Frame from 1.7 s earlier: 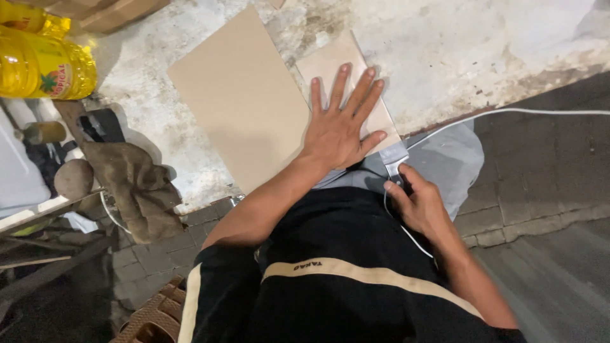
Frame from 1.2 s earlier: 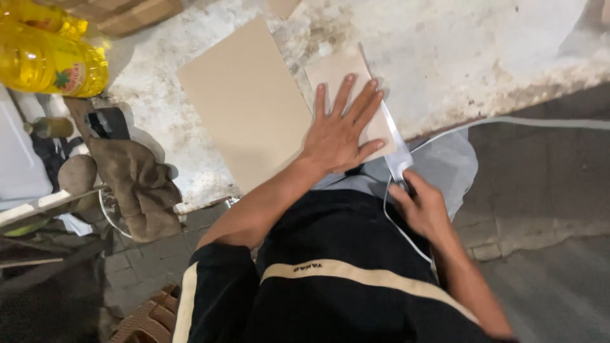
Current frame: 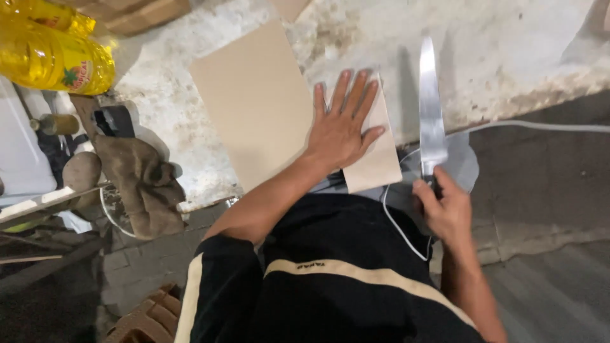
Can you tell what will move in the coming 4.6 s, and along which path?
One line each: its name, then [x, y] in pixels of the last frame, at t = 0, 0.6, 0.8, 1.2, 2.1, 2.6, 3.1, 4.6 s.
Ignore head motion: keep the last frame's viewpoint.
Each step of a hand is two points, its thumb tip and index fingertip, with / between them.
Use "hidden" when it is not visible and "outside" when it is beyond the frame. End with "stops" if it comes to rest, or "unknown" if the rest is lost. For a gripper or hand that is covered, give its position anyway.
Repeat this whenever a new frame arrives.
kitchen knife with black handle: [432, 133] [391, 69] [371, 78] [374, 72] stops
small brown paper liner: [367, 143] [350, 159] [338, 155] [309, 99] outside stops
small brown paper liner: hidden hidden hidden [398, 142] [404, 83] [315, 21] outside outside
brown cardboard food box: hidden hidden hidden hidden outside outside outside [366, 146]
left hand: [384, 129]/[375, 85] [345, 100]/[355, 72] [354, 90]/[347, 93] [314, 30]/[316, 35] [302, 17]/[310, 15] [268, 27]/[270, 17] outside [315, 65]/[325, 83]
right hand: [416, 185]/[424, 172] [434, 95]/[440, 74] [418, 97]/[428, 73] [405, 133]/[415, 135] [440, 121]/[435, 119] [417, 124]/[409, 129] [411, 178]/[408, 178] [415, 190]/[425, 113]

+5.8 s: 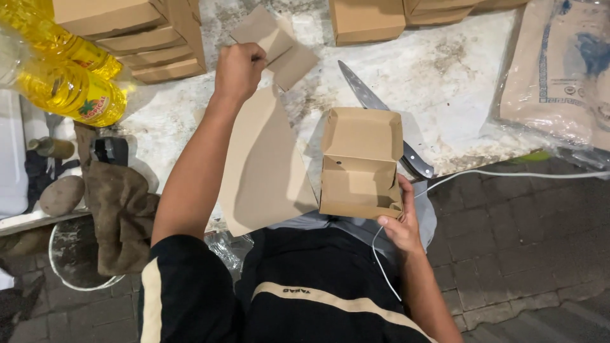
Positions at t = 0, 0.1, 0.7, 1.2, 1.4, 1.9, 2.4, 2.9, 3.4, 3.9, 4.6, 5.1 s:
small brown paper liner: [272, 43] [281, 51] [348, 143] [361, 168] [361, 175] [369, 176] [364, 179] [357, 181] [357, 181] hidden hidden hidden
brown cardboard food box: [361, 167] [361, 167] [361, 158] [359, 147] [357, 149] [359, 150] [356, 151] [357, 151] [365, 173] stops
left hand: [259, 64]/[261, 67] [267, 63]/[258, 70] [308, 156]/[317, 160] [321, 179]/[327, 182] [324, 182]/[329, 185] [328, 192]/[329, 189] [330, 188]/[324, 190] [314, 132]/[300, 126] [318, 163]/[336, 152] [348, 219]/[358, 193] [350, 204]/[360, 193] [358, 204]/[368, 185]
right hand: [381, 217]/[397, 176] [381, 217]/[397, 176] [386, 203]/[401, 165] [391, 202]/[409, 173] [399, 209]/[420, 172] [409, 206]/[396, 183] [402, 199]/[396, 186] [387, 214]/[419, 177] [381, 200]/[426, 171] [381, 196]/[421, 173] [384, 205]/[406, 184] [397, 198]/[419, 183]

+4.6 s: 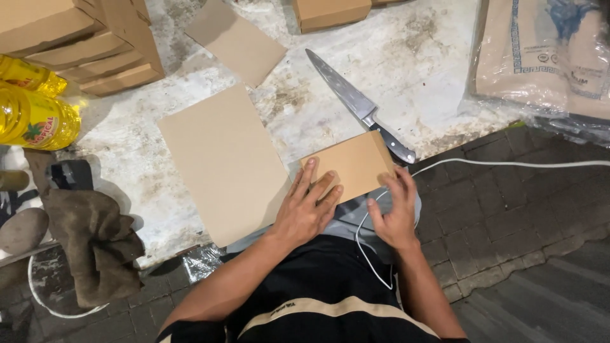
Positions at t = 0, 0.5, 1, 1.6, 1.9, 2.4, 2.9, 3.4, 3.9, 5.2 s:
brown cardboard food box: [349, 168] [349, 166] [350, 163] [348, 165] [347, 164] [345, 165] [345, 168] [317, 171] [177, 103] [293, 177]
left hand: [335, 201]/[344, 189] [344, 200]/[351, 180] [345, 196]/[353, 180] [345, 196]/[359, 182] [345, 197]/[358, 183] [337, 196]/[356, 181] [337, 200]/[349, 186] [301, 197]/[315, 189] [165, 144]/[137, 115] [297, 194]/[301, 161]
right hand: [371, 196]/[391, 173] [384, 187]/[404, 168] [378, 182]/[407, 164] [384, 182]/[413, 171] [383, 180]/[408, 173] [385, 181]/[412, 170] [387, 174]/[394, 172] [366, 165]/[369, 163] [321, 185]/[320, 176] [317, 163]/[323, 158]

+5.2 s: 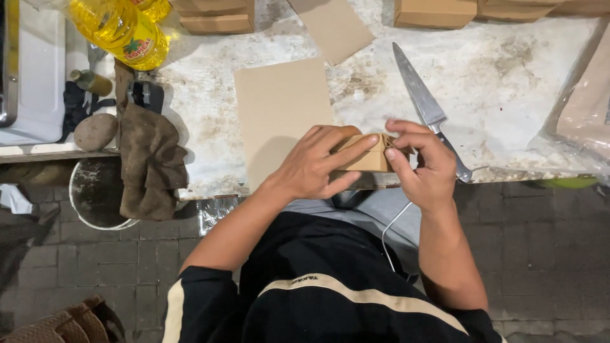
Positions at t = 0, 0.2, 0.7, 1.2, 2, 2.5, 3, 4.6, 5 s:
brown cardboard food box: [360, 154] [367, 161] [368, 162] [354, 175] [360, 175] [362, 177] [366, 179] outside hidden
left hand: [357, 171]/[375, 141] [365, 163]/[378, 134] [375, 137]/[381, 121] [367, 142]/[372, 136] [380, 155]/[385, 145] [391, 163]/[396, 151] [363, 200]/[387, 165] outside outside
right hand: [386, 148]/[393, 145] [383, 149]/[390, 149] [391, 151]/[403, 140] [375, 142]/[390, 137] [380, 157]/[391, 155] [391, 173]/[398, 151] [376, 190]/[388, 171] [381, 172]/[380, 170] [380, 172]/[378, 170]

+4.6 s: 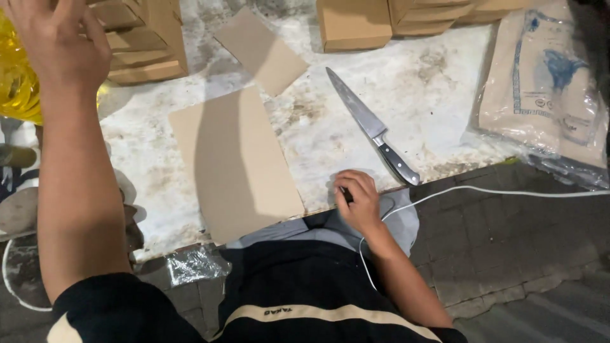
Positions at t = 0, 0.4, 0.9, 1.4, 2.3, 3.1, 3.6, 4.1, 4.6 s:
small brown paper liner: [265, 54] [265, 54] [265, 54] [265, 54] [265, 54] [265, 54] [268, 55] [269, 73] [336, 159]
brown cardboard food box: [355, 23] [355, 23] [355, 23] [368, 20] [358, 46] [337, 143] [353, 139] [348, 138] [331, 150]
left hand: [68, 9]/outside [99, 9]/outside [288, 98]/[279, 76] [348, 57]/[360, 7] [322, 58]/[334, 35] [275, 66]/[303, 81] [282, 89]/[275, 81] [270, 92]/[256, 86] [292, 170]/[289, 162]
right hand: [337, 187]/[336, 185] [336, 187]/[334, 185] [336, 188]/[334, 188] [335, 188]/[333, 183] [336, 186]/[355, 160] [372, 181]/[388, 153] [388, 179]/[393, 162] [376, 183]/[384, 164] [373, 197]/[380, 178]

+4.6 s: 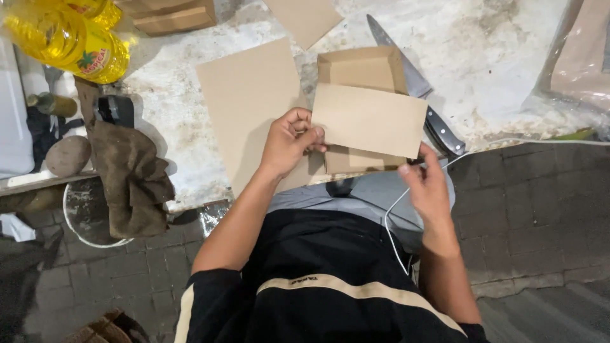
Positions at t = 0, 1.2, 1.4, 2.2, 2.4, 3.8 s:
small brown paper liner: [369, 120] [366, 141] [363, 143] [363, 142] [363, 142] hidden
brown cardboard food box: [364, 110] [363, 110] [362, 111] [360, 108] [363, 108] [364, 137]
left hand: [320, 130]/[317, 122] [310, 168]/[327, 160] [315, 177]/[324, 165] [310, 83]/[288, 63] [316, 77]/[296, 57] [338, 167]/[344, 157]
right hand: [406, 166]/[417, 145] [401, 166]/[398, 157] [387, 170]/[404, 157] [378, 183]/[435, 135] [375, 174]/[432, 138] [385, 165]/[426, 132]

